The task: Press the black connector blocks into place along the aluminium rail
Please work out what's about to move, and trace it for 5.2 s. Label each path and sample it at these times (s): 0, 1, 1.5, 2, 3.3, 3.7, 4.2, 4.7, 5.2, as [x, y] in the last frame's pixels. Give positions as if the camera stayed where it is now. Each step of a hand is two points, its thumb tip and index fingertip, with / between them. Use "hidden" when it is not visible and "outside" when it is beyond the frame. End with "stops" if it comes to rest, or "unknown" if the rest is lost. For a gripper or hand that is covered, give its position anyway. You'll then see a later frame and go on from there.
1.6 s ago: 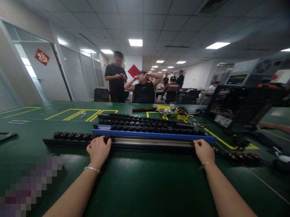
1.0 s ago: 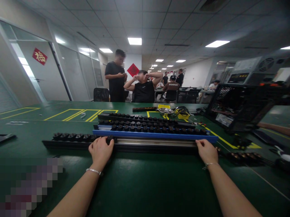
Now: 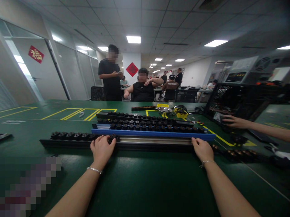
black connector block: [113, 139] [115, 139] [117, 138] [119, 139] [125, 138] [125, 138] [129, 139] [130, 139] [132, 139]
left hand: [113, 139]/[110, 138] [116, 140]/[113, 139] [117, 140]/[115, 139] [117, 141]/[116, 139] [122, 142]/[122, 140] [122, 143]/[122, 140] [125, 143]/[125, 140] [127, 145]/[127, 140] [128, 145]/[129, 140]
right hand: [192, 138]/[193, 146] [192, 138]/[192, 145] [193, 139]/[192, 146] [193, 138]/[193, 146] [191, 139]/[190, 144] [191, 139]/[190, 144] [191, 139]/[190, 145] [191, 139]/[190, 145] [154, 148]/[151, 143]

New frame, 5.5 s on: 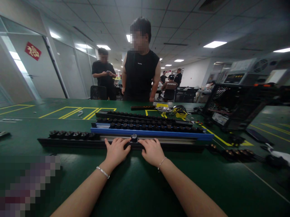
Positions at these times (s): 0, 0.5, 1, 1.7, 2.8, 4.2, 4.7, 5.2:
black connector block: [134, 138] [135, 138] [136, 138] [140, 138] [146, 139] [152, 139] [154, 139] [156, 139]
right hand: [143, 150]/[138, 141] [143, 150]/[138, 142] [144, 149]/[138, 142] [148, 148]/[142, 142] [154, 147]/[147, 142] [160, 145]/[154, 143] [164, 145]/[157, 144] [165, 144]/[159, 145]

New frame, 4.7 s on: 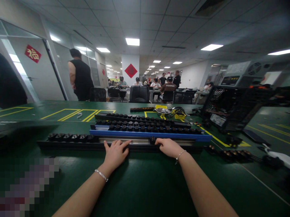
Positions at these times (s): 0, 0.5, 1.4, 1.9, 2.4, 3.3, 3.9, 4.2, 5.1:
black connector block: [153, 140] [155, 140] [158, 141] [160, 140] [162, 141] [164, 140] [167, 141] [168, 141] [170, 141]
right hand: [162, 146]/[155, 146] [164, 146]/[158, 146] [167, 146]/[161, 147] [168, 145]/[163, 147] [169, 145]/[165, 147] [161, 140]/[162, 139] [163, 140]/[163, 139] [164, 140]/[164, 138] [167, 141]/[167, 139]

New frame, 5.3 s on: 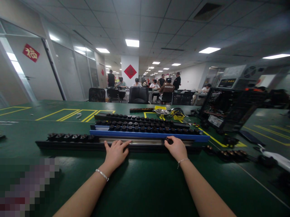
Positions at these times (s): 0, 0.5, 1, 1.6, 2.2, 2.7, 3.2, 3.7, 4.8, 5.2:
black connector block: [169, 141] [170, 141] [172, 141] [173, 141] [175, 141] [176, 141] [176, 142] [177, 141] stops
right hand: [166, 141]/[167, 139] [167, 141]/[167, 139] [169, 141]/[168, 140] [170, 141]/[170, 140] [172, 141]/[171, 140] [173, 142]/[173, 140] [173, 142]/[173, 140] [174, 142]/[174, 140] [175, 142]/[176, 140] [176, 142]/[176, 140]

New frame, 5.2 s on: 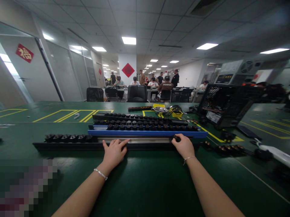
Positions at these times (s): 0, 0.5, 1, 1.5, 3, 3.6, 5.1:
black connector block: [177, 139] [180, 139] [180, 139] [184, 139] [189, 139] [199, 139] [219, 139]
right hand: [174, 139]/[175, 137] [177, 139]/[177, 137] [178, 139]/[178, 137] [181, 139]/[181, 136] [183, 138]/[185, 138] [188, 138]/[190, 138] [210, 140]/[214, 139]

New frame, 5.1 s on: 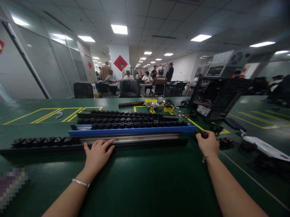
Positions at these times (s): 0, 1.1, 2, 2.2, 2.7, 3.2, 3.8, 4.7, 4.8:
black connector block: [205, 135] [200, 143] stops
black connector block: [76, 141] [78, 142] [78, 143] [78, 143] [82, 142] [84, 141] [88, 141] [93, 140] [94, 140]
left hand: [112, 146]/[114, 140] [82, 140]/[75, 138] [81, 141]/[80, 139] [82, 141]/[81, 139] [86, 141]/[85, 139] [89, 141]/[88, 139] [92, 141]/[92, 139] [97, 142]/[98, 139] [98, 142]/[99, 139]
right hand: [198, 134]/[203, 133] [187, 134]/[187, 128] [169, 140]/[168, 137] stops

